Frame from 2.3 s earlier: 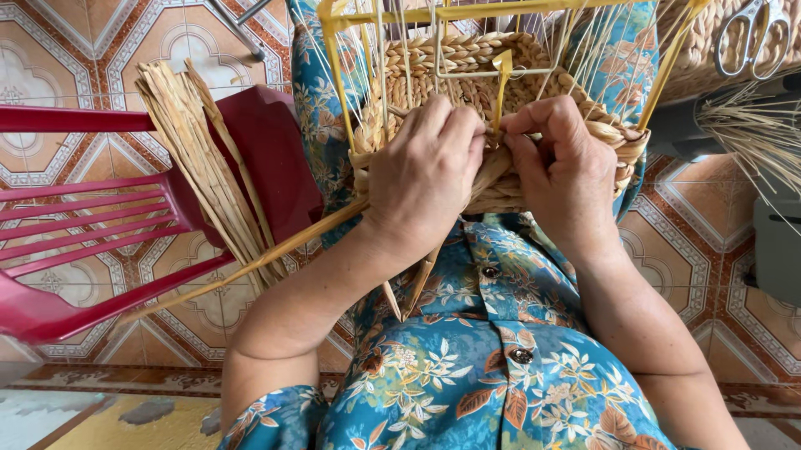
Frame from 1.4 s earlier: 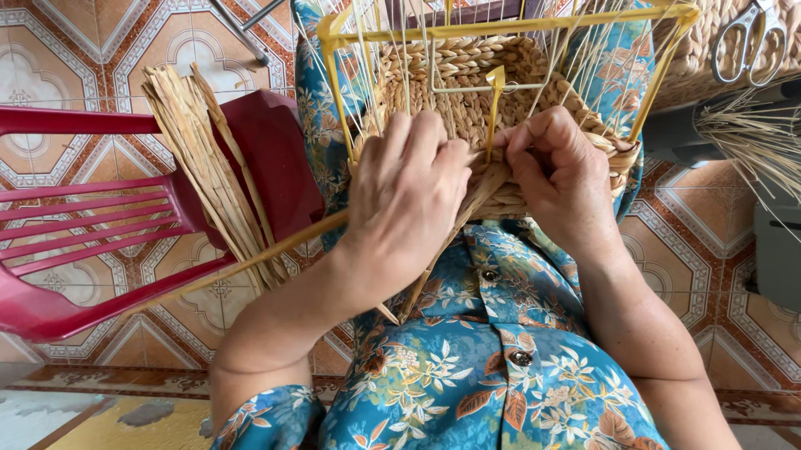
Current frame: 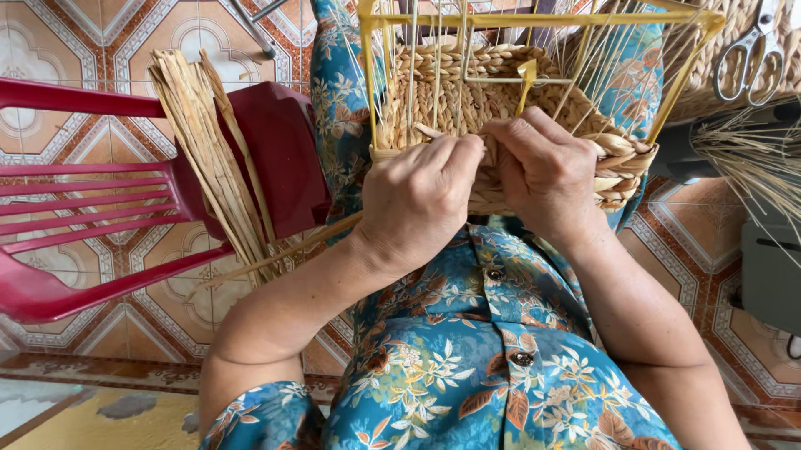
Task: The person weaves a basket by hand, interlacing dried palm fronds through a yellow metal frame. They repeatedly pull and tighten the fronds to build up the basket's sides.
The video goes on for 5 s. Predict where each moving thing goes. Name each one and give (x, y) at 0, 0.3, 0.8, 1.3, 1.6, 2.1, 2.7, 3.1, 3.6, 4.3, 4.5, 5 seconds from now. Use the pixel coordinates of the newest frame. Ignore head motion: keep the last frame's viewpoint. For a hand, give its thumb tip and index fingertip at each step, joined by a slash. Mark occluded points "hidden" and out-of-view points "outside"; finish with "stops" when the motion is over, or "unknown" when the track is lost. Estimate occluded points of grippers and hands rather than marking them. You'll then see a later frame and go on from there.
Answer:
long dried palm frond: (294, 247) (296, 341) (245, 284) (279, 268) (430, 205) (480, 162) (256, 77) (360, 97) (203, 249) (159, 232) (183, 243) (227, 278)
short dried palm frond: (429, 131) (469, 153) (300, 112) (306, 135) (430, 153) (289, 168) (260, 132) (269, 210) (259, 252) (272, 91) (386, 80) (412, 95)
left hand: (463, 153)/(464, 152) (454, 134)/(452, 146) (472, 142)/(461, 160) (493, 190)/(492, 176) (413, 169)/(397, 137) (442, 170)/(448, 157) (458, 138)/(446, 143) (469, 154)/(474, 151) (421, 163)/(406, 152) (424, 180)/(401, 153) (449, 152)/(436, 137) (440, 174)/(450, 154)
right hand: (496, 138)/(484, 128) (487, 149)/(482, 136) (493, 142)/(499, 131) (498, 128)/(496, 128) (488, 142)/(494, 138) (519, 129)/(523, 123) (466, 139)/(475, 132) (471, 137)/(470, 125) (464, 137)/(475, 134) (438, 155)/(443, 140) (451, 143)/(459, 134) (444, 138)/(443, 128)

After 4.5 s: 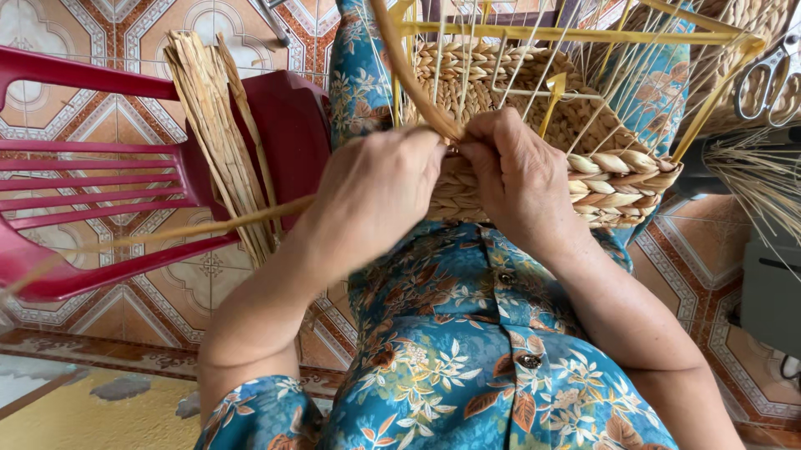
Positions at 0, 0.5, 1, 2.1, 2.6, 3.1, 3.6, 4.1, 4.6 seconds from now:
long dried palm frond: (194, 230) (237, 269) (381, 210) (450, 72) (393, 158) (244, 178) (100, 275) (381, 187) (381, 192)
short dried palm frond: (407, 75) (432, 92) (374, 159) (289, 116) (401, 175) (276, 147) (415, 62) (422, 60) (349, 142)
left hand: (468, 153)/(455, 137) (457, 174)/(469, 155) (361, 170)/(351, 157) (452, 131)/(437, 132) (379, 178)/(356, 174) (389, 161)/(406, 135) (409, 134)/(401, 124) (399, 118)/(415, 103) (366, 181)/(363, 165)
right hand: (469, 143)/(478, 134) (462, 138)/(462, 127) (461, 133)/(475, 125) (470, 122)/(472, 115) (440, 141)/(446, 130) (463, 112)/(463, 112) (434, 130)/(447, 106) (423, 130)/(420, 113) (441, 140)/(420, 94)

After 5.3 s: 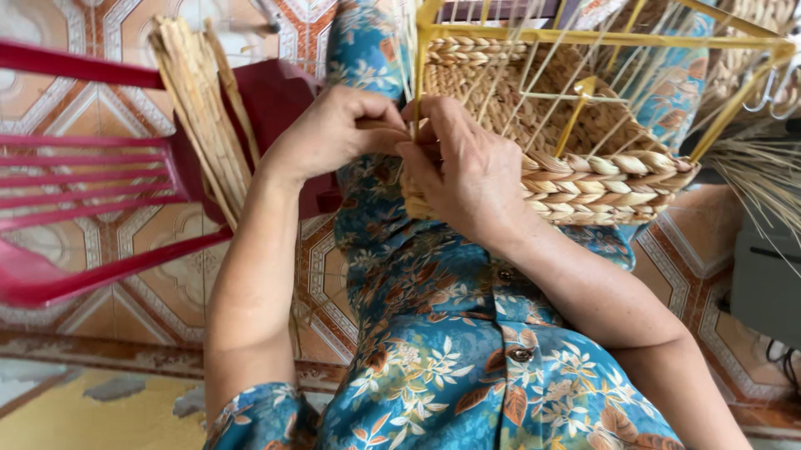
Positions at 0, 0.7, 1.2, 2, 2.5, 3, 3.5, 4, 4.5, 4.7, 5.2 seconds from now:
woven basket with yellow metal frame: (557, 122) (518, 84) (479, 101) (474, 79) (477, 74) (477, 77) (478, 78) (483, 74) (499, 75) (515, 76) (519, 61)
long dried palm frond: (382, 126) (475, 85) (528, 90) outside (489, 4) (432, 126) (368, 97) (393, 143) (376, 126) (513, 90) (457, 123)
short dried palm frond: (488, 153) (660, 169) (633, 158) (620, 131) (624, 143) (635, 94) (645, 45) (626, 80) (624, 85) (642, 66) (639, 61)
wide dried palm frond: (240, 112) (240, 112) (240, 112) (240, 112) (240, 112) (240, 112) (240, 112) (240, 112) (240, 112) (240, 112) (205, 114)
left hand: (407, 143)/(403, 136) (298, 5)/(303, 3) (338, 91)/(329, 73) (647, 92)/(652, 78) (652, 90)/(663, 46) (625, 114)/(613, 105) (647, 83)/(634, 72) (641, 88)/(623, 70) (566, 70)/(559, 59) (315, 18)/outside (205, 126)/(191, 118)
right hand: (405, 143)/(420, 114) (767, 52)/(777, 17) (687, 107)/(692, 84) (689, 87)/(696, 72) (680, 83)/(683, 71) (712, 63)/(710, 53) (663, 76)/(672, 69) (656, 83)/(657, 75) (687, 63)/(704, 54) (753, 49)/(761, 32) (738, 57)/(738, 51)

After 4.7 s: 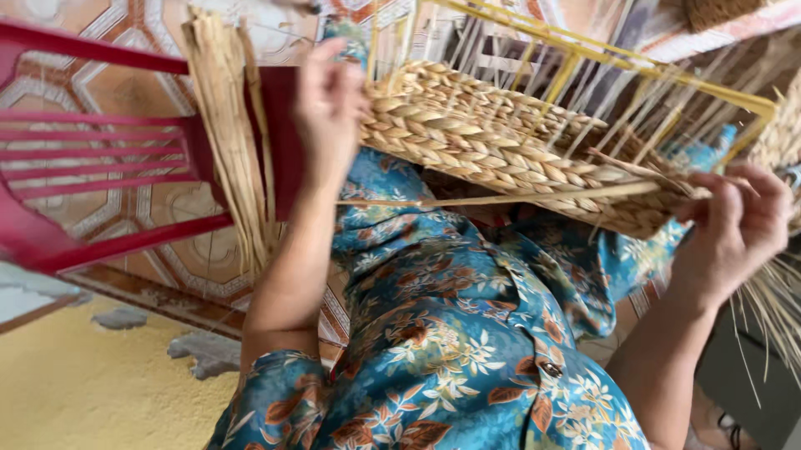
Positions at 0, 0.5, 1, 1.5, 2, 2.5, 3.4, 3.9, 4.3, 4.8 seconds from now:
woven basket with yellow metal frame: (532, 131) (540, 118) (527, 126) (527, 126) (527, 126) (527, 126) (518, 130) (513, 128) stops
long dried palm frond: (501, 199) (455, 205) (455, 236) (455, 236) (455, 236) (455, 236) (694, 206) (493, 208) (564, 229) (494, 254)
wide dried palm frond: (260, 125) (254, 110) (314, 29) (501, 207) (544, 242) (487, 190) (391, 188) (387, 198) (391, 175) (380, 189)
left hand: (360, 71)/(352, 47) (248, 121)/(237, 110) (312, 67)/(329, 64) (513, 225)/(551, 197) (553, 260)/(519, 245) (446, 189)/(442, 182) (593, 209)/(613, 184) (636, 185)/(635, 176) (628, 188)/(633, 173) (601, 178)/(614, 169)
right hand: (724, 182)/(734, 170) (712, 184)/(713, 179) (666, 189)/(675, 178) (505, 251)/(511, 243) (557, 243)/(574, 261) (614, 248)/(626, 241) (648, 197)/(641, 197) (656, 189)/(667, 189) (643, 207)/(653, 207) (661, 161)/(668, 167)

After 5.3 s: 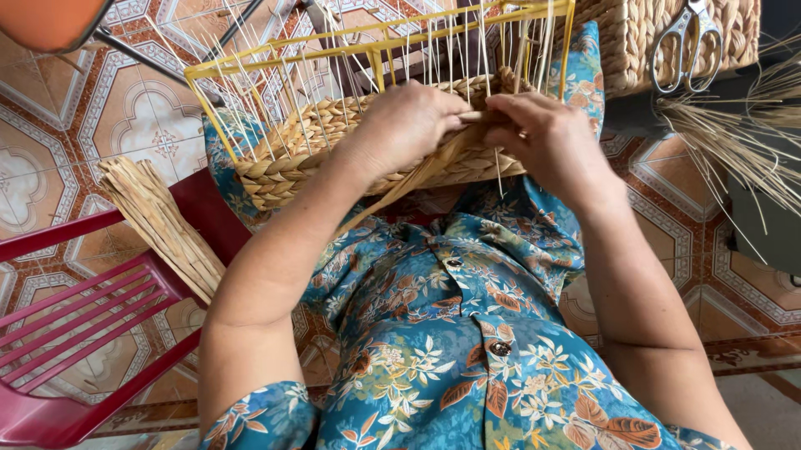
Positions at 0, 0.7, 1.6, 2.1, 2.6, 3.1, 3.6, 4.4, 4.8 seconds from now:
long dried palm frond: (473, 116) (494, 49) (272, 159) (274, 151) (262, 244) (243, 283) (335, 228) (399, 58) (361, 67)
wide dried palm frond: (398, 190) (441, 206) (287, 220) (382, 44) (352, 75) (310, 113) (275, 223) (264, 192) (263, 216)
left hand: (463, 123)/(469, 124) (505, 113)/(498, 123) (456, 116)/(457, 104) (464, 119)/(466, 122) (480, 145)/(485, 120) (406, 166)/(388, 163) (237, 228)/(212, 224) (451, 123)/(443, 115) (456, 128)/(453, 128)
right hand: (499, 121)/(500, 97) (509, 94)/(507, 90) (483, 128)/(479, 103) (487, 110)/(486, 93) (478, 112)/(471, 113) (474, 109)/(484, 102) (473, 104)/(483, 97) (465, 109)/(469, 105) (466, 110)/(461, 106)

